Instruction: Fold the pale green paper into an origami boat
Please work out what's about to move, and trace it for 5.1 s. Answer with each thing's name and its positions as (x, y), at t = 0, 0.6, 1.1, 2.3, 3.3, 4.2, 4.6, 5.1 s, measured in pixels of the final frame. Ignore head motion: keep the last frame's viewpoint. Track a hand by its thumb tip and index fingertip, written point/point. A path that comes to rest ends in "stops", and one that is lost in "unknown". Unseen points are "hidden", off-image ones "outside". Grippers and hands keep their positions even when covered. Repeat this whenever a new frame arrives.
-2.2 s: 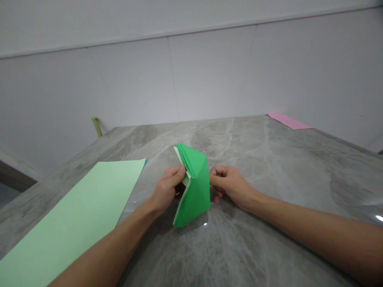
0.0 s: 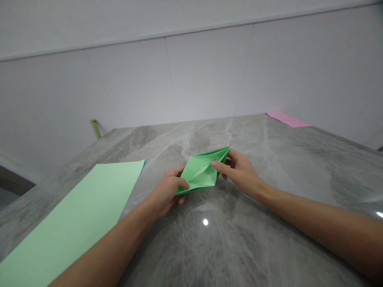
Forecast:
green origami boat: (202, 171) (201, 170) (199, 167) (205, 166) (209, 172) (213, 184) (212, 186) (211, 183)
left hand: (192, 186)/(199, 174) (184, 164)/(182, 161) (188, 175)/(188, 172) (197, 184)/(191, 185) (192, 185)/(190, 186) (197, 191)/(201, 194) (198, 192)/(199, 198) (195, 190)/(196, 196)
right hand: (214, 162)/(213, 154) (216, 158)/(217, 161) (212, 172)/(211, 167) (214, 180)/(210, 181) (227, 175)/(221, 169) (215, 184)/(220, 186) (212, 183)/(221, 188) (216, 178)/(222, 185)

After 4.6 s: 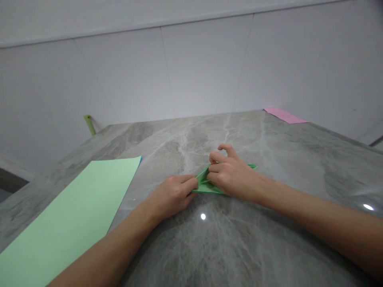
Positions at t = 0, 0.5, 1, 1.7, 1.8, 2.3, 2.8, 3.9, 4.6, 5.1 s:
green origami boat: (207, 182) (207, 178) (215, 163) (268, 146) stops
pale green paper sheet: (80, 210) (80, 210) (80, 210) (80, 210) (80, 210) (80, 210) (80, 210) (69, 217) (171, 205) (211, 195)
left hand: (194, 188)/(195, 194) (191, 186)/(192, 192) (192, 177)/(190, 158) (187, 173)/(187, 156) (187, 173)/(187, 157) (187, 173)/(188, 158) (179, 171)/(176, 164) (137, 156)/(139, 157) (208, 133)/(211, 136) (158, 147)/(159, 149)
right hand: (209, 178)/(217, 184) (212, 174)/(218, 181) (220, 160)/(224, 162) (258, 137)/(263, 137) (260, 136)/(265, 136) (252, 134)/(263, 137) (231, 143)/(234, 140) (210, 161)/(208, 154) (217, 153)/(207, 158) (216, 151)/(214, 152)

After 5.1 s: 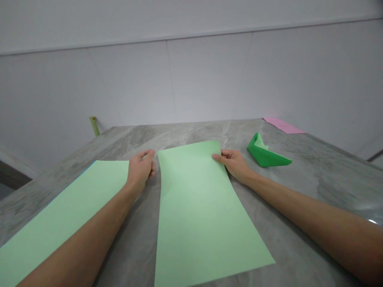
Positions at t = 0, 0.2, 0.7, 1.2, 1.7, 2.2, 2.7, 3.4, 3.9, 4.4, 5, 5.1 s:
pale green paper sheet: (200, 199) (204, 198) (183, 194) (186, 180) (189, 177) stops
left hand: (158, 151)/(159, 154) (160, 149)/(168, 161) (160, 153)/(163, 154) (161, 157)/(164, 161) (169, 163)/(169, 157) (170, 163)/(170, 158) (170, 164)/(170, 158) (170, 164)/(171, 153) (176, 171)/(182, 161) (174, 168)/(177, 155) stops
right hand: (212, 158)/(211, 159) (216, 154)/(214, 155) (216, 156)/(213, 148) (227, 154)/(216, 155) (216, 160)/(213, 155) (213, 165)/(209, 156) stops

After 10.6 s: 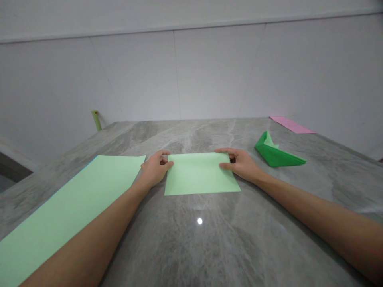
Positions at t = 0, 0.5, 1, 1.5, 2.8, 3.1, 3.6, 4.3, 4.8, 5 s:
left hand: (171, 162)/(171, 155) (172, 163)/(171, 156) (172, 165)/(171, 155) (173, 167)/(171, 155) (181, 172)/(182, 155) (184, 178)/(185, 158) stops

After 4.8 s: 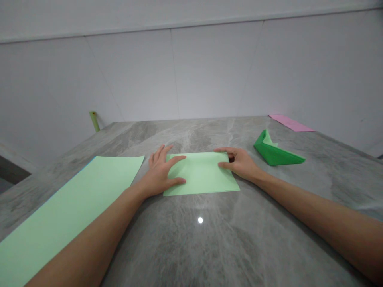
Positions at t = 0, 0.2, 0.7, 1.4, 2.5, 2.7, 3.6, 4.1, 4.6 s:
right hand: (219, 165)/(213, 153) (219, 165)/(213, 152) (220, 165)/(213, 153) (220, 165)/(213, 152) (221, 165)/(214, 152) (220, 165)/(213, 152) (221, 164)/(214, 151) (202, 177)/(186, 169) (193, 175)/(183, 165)

